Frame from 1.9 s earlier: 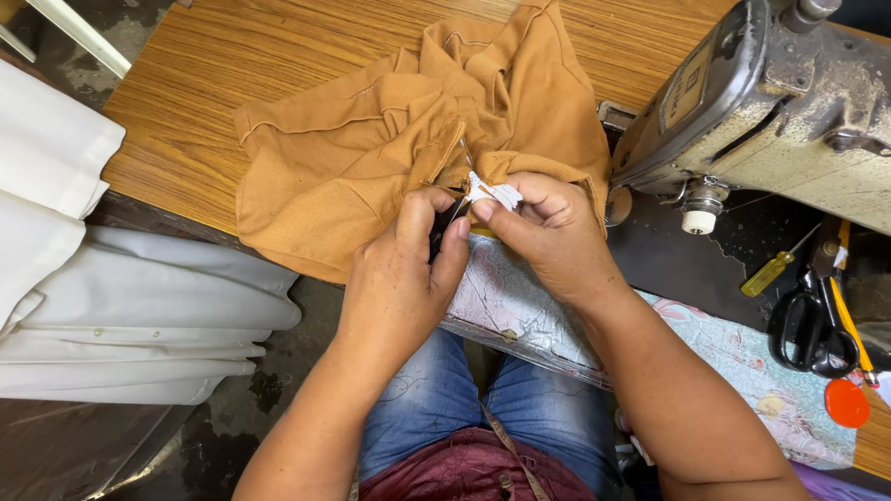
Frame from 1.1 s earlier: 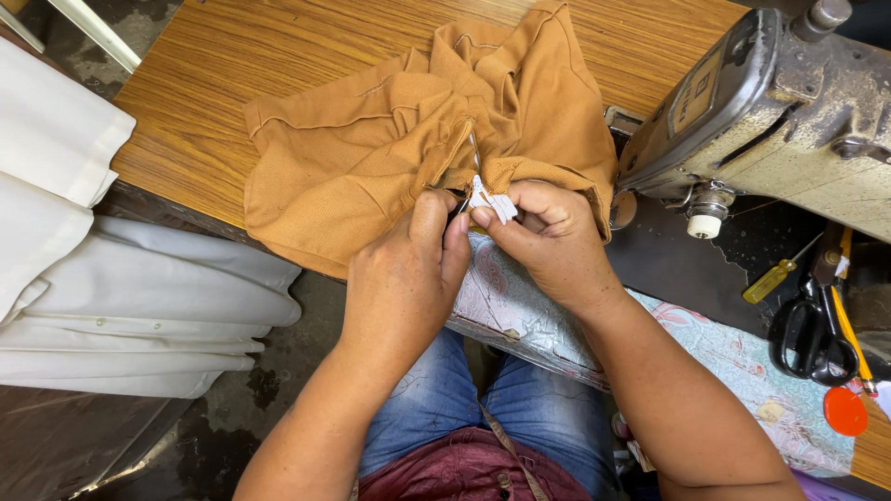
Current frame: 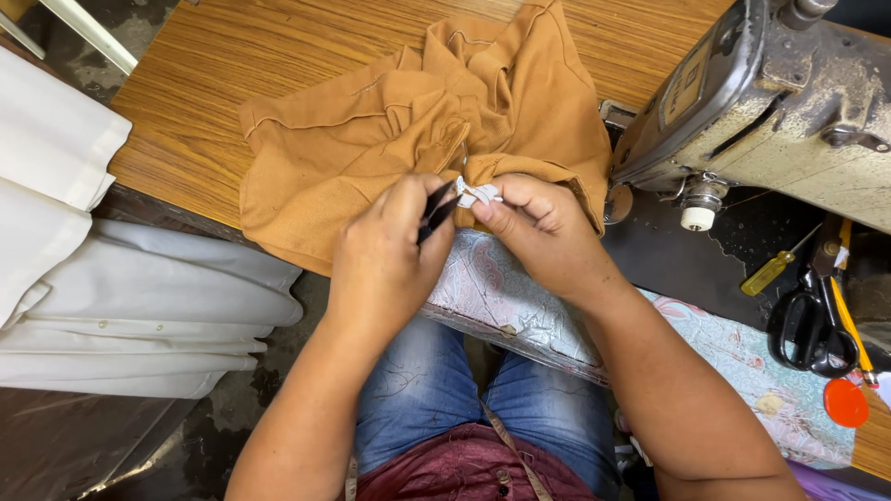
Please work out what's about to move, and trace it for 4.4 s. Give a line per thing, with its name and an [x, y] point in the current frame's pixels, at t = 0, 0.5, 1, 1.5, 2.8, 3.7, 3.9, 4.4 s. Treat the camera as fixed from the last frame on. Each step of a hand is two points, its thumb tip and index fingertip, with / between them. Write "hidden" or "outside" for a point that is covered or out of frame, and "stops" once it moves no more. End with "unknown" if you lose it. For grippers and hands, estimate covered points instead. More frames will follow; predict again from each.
tan shorts with white zipper: [427, 136] [421, 136] [419, 136] [419, 140] [422, 119] [422, 123] [428, 109] [416, 124]
small black thread snips: [436, 210] [412, 190] [415, 189] [447, 211] [444, 207] [445, 201] [444, 175] [466, 186]
left hand: [445, 210]/[438, 192] [427, 186]/[436, 183] [439, 186]/[446, 184] [454, 204]/[449, 191] [462, 212]/[457, 191] [460, 211]/[453, 183] [469, 173]/[464, 154] [481, 195]/[464, 179]
right hand: [469, 199]/[470, 216] [457, 265]/[434, 233] [471, 209]/[462, 195] [474, 198]/[474, 201] [469, 202]/[479, 190] [475, 193]/[477, 202] [486, 171]/[483, 176] [495, 173]/[494, 169]

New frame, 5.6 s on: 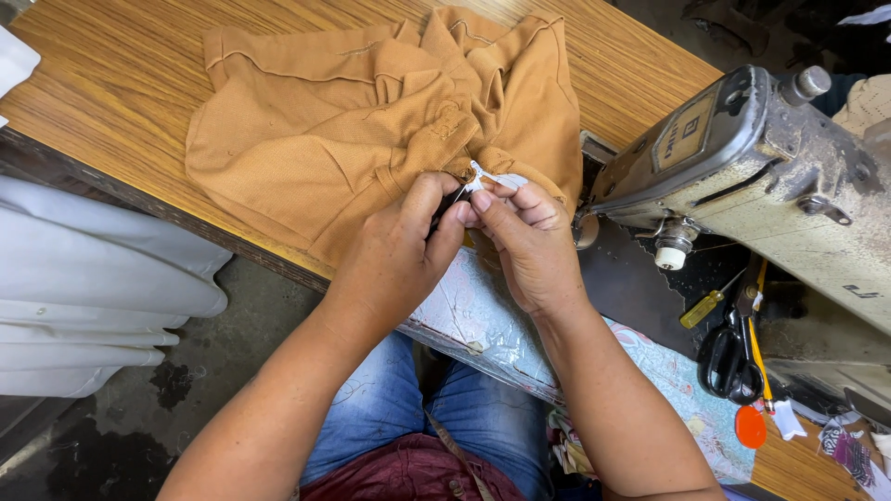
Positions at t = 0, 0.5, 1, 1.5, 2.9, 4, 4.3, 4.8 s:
small black thread snips: [448, 203] [458, 195] [460, 191] [459, 200] [445, 212] [423, 207] [436, 211] [432, 204]
left hand: [462, 209]/[455, 191] [462, 204]/[458, 192] [456, 205]/[455, 193] [466, 207]/[454, 187] [467, 215]/[451, 202] [461, 211]/[444, 180] [446, 213]/[436, 194] [444, 216]/[440, 185]
right hand: [477, 195]/[475, 186] [478, 195]/[476, 186] [478, 195]/[475, 187] [477, 198]/[476, 193] [476, 194]/[473, 186] [469, 196]/[469, 192] [465, 204]/[463, 208] [474, 196]/[471, 202]

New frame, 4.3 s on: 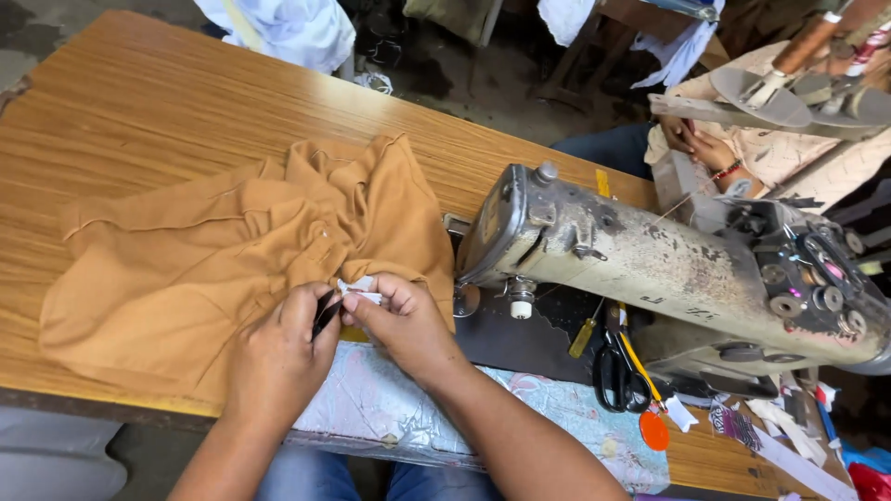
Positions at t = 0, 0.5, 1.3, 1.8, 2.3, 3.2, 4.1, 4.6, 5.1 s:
small black thread snips: [324, 312] [323, 305] [318, 312] [311, 303] [320, 308] [332, 341] [317, 329] [316, 330] [299, 336]
left hand: [335, 310]/[321, 297] [337, 313]/[327, 287] [335, 317]/[320, 296] [329, 302]/[326, 291] [336, 315]/[326, 290] [358, 338]/[337, 317] [335, 320]/[328, 318] [333, 324]/[326, 323] [329, 324]/[314, 301]
right hand: [346, 300]/[345, 304] [354, 291]/[353, 296] [346, 299]/[356, 311] [346, 297]/[349, 306] [341, 303]/[362, 314] [355, 297]/[357, 299] [348, 299]/[351, 304] stops

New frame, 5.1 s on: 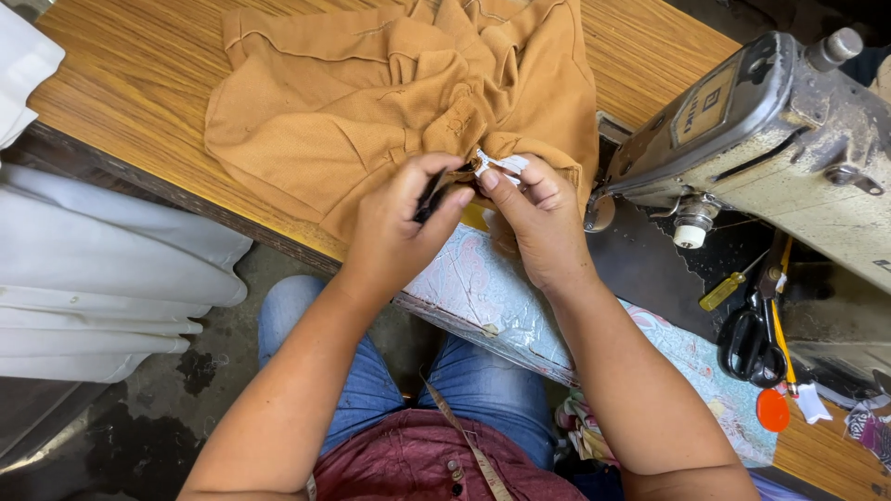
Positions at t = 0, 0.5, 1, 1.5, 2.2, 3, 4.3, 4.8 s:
small black thread snips: [434, 193] [447, 171] [460, 190] [464, 188] [464, 190] [462, 189] [431, 179] [451, 182]
left hand: [467, 190]/[458, 159] [461, 167]/[458, 156] [477, 195]/[462, 178] [478, 192]/[465, 182] [480, 190]/[467, 185] [478, 186]/[466, 184] [462, 173]/[454, 138] [473, 180]/[463, 161]

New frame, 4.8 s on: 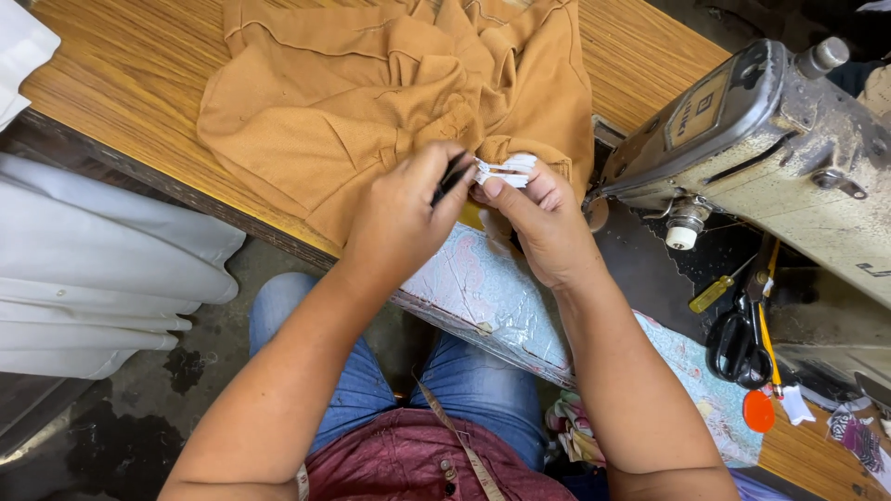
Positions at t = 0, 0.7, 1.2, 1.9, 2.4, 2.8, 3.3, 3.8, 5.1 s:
small black thread snips: [451, 177] [444, 165] [459, 200] [457, 190] [452, 190] [441, 187] [435, 174] [458, 195] [460, 187]
left hand: [472, 175]/[462, 157] [461, 159]/[457, 158] [482, 201]/[463, 192] [473, 186]/[459, 187] [471, 184]/[460, 185] [468, 181]/[457, 160] [461, 170]/[455, 164] [471, 201]/[454, 198] [475, 188]/[455, 194]

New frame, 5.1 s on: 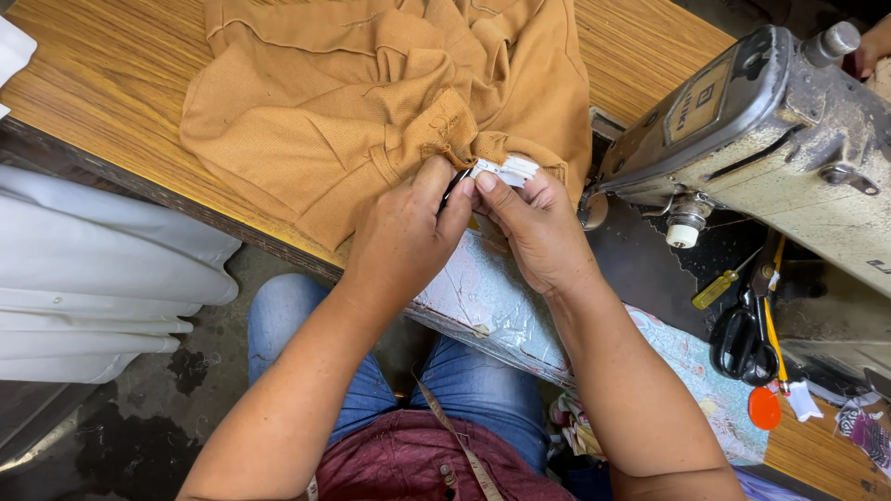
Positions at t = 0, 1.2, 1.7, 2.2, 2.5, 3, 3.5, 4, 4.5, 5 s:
tan shorts with white zipper: [398, 97] [413, 101] [392, 117] [424, 106] [430, 94] [409, 106] [412, 108] [409, 111] stops
small black thread snips: [454, 186] [404, 162] [401, 240] [396, 144] [334, 145] [428, 226] [429, 208] [411, 219] [423, 240] [411, 233]
left hand: [468, 187]/[448, 193] [433, 155]/[433, 156] [412, 245]/[397, 233] [405, 160]/[406, 131] [349, 136]/[347, 119] [449, 210]/[445, 181] [438, 194]/[436, 187] [423, 205]/[426, 197] [441, 243]/[423, 223] [430, 232]/[412, 219]
right hand: [473, 171]/[471, 166] [535, 143]/[482, 187] [440, 211]/[434, 201] [488, 167]/[492, 181] [479, 173]/[483, 161] [464, 162]/[468, 142] [450, 190]/[453, 179] [441, 209]/[455, 217] [436, 205]/[438, 187] [433, 213]/[432, 184]

